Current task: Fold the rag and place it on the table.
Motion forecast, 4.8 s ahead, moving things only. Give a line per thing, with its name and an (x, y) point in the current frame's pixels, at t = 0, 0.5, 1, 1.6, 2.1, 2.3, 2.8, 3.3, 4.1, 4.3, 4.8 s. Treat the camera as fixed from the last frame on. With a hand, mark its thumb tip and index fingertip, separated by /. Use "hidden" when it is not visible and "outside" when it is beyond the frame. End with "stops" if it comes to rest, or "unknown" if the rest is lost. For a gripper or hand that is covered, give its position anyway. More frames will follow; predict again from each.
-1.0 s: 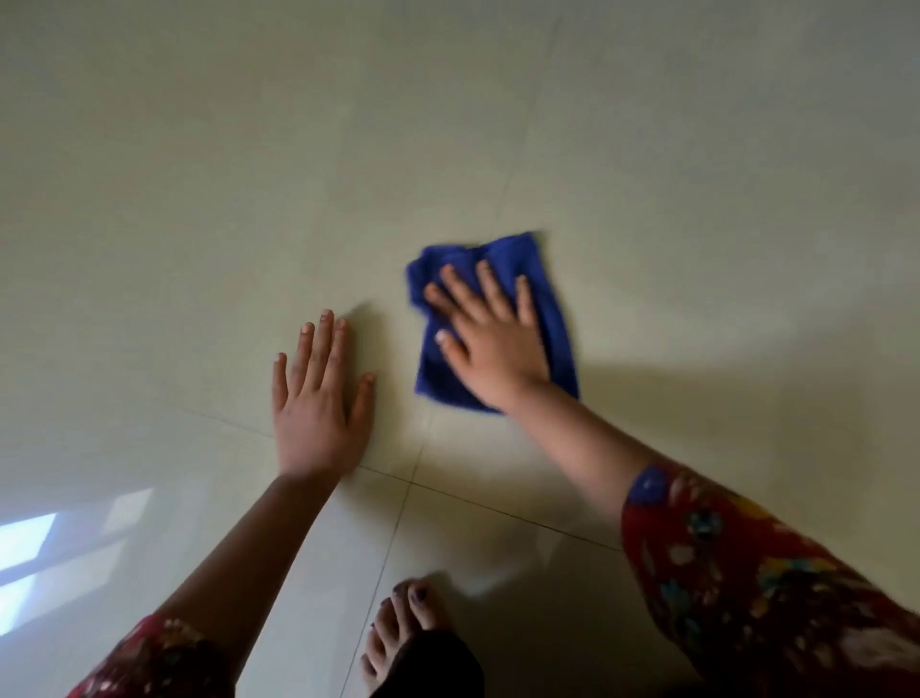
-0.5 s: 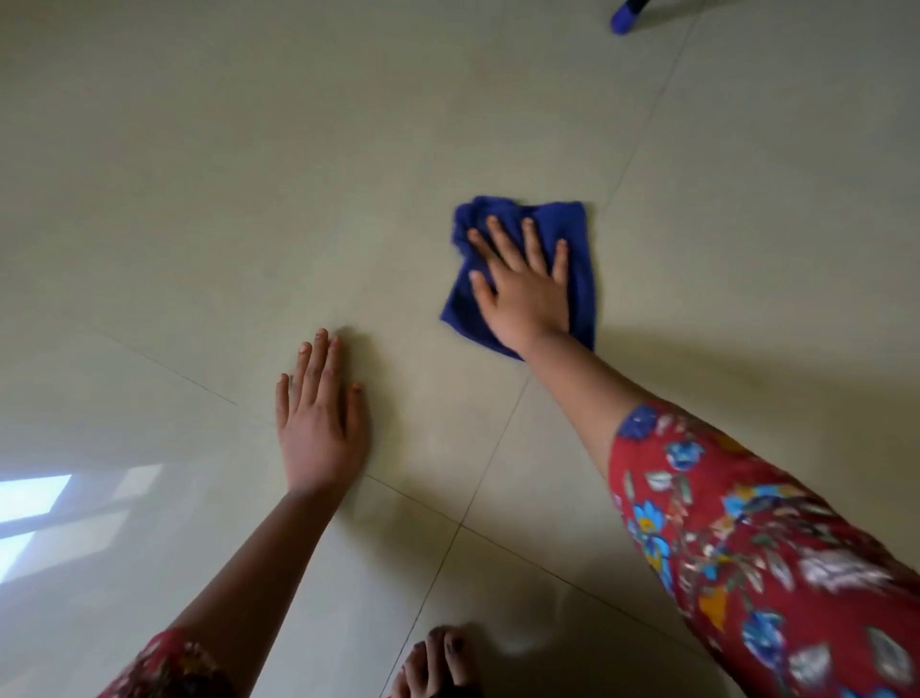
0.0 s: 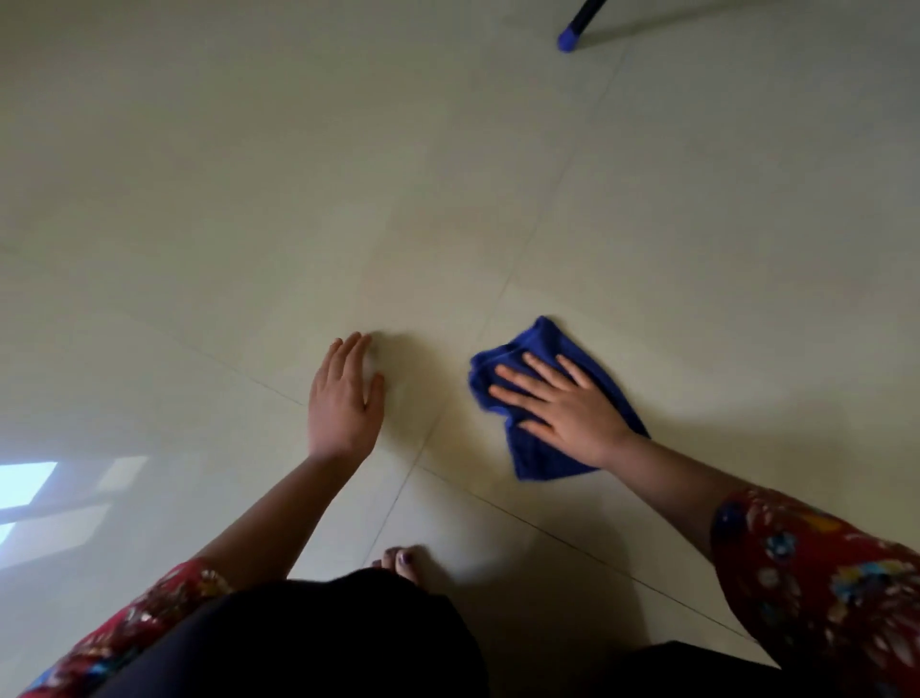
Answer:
blue cloth rag: (549, 400) (866, 138) hidden hidden hidden hidden hidden hidden hidden hidden hidden
left hand: (377, 374)/(365, 342) (641, 11)/(640, 34) unknown
right hand: (517, 423)/(495, 385) outside unknown

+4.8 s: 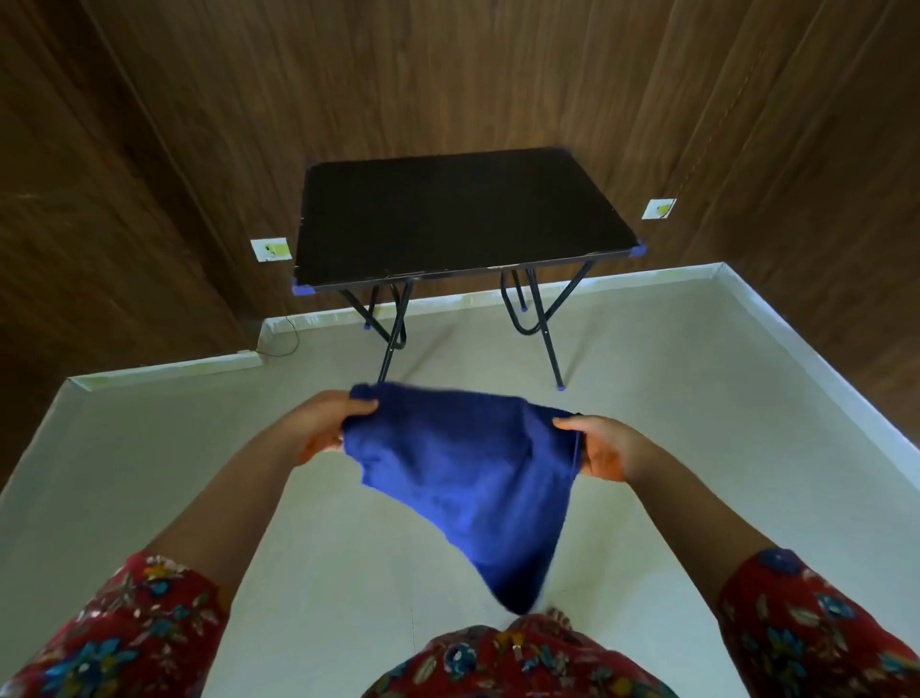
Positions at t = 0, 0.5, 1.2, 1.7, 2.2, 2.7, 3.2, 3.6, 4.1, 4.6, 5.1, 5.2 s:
blue cloth rag: (477, 468) (454, 416) (437, 359) (441, 435) (452, 385) (438, 412) (430, 393) (449, 364) (479, 266) (459, 242) (440, 223) (438, 216)
left hand: (376, 403)/(380, 405) (361, 363)/(361, 350) (327, 323)/(335, 335) (369, 433)/(377, 400) (352, 371)/(345, 368) (402, 338)/(424, 362) (378, 347)/(401, 344) (387, 332)/(401, 339) (441, 272)/(429, 263) (444, 208)/(445, 212) (417, 225)/(416, 208) (417, 222)/(412, 204)
right hand: (550, 421)/(539, 425) (570, 355)/(570, 342) (536, 328)/(523, 330) (533, 399)/(532, 398) (561, 337)/(559, 325) (448, 355)/(447, 357) (484, 380)/(451, 392) (494, 351)/(487, 331) (491, 241)/(479, 221) (497, 213)/(467, 234) (459, 222)/(457, 209) (457, 216)/(459, 202)

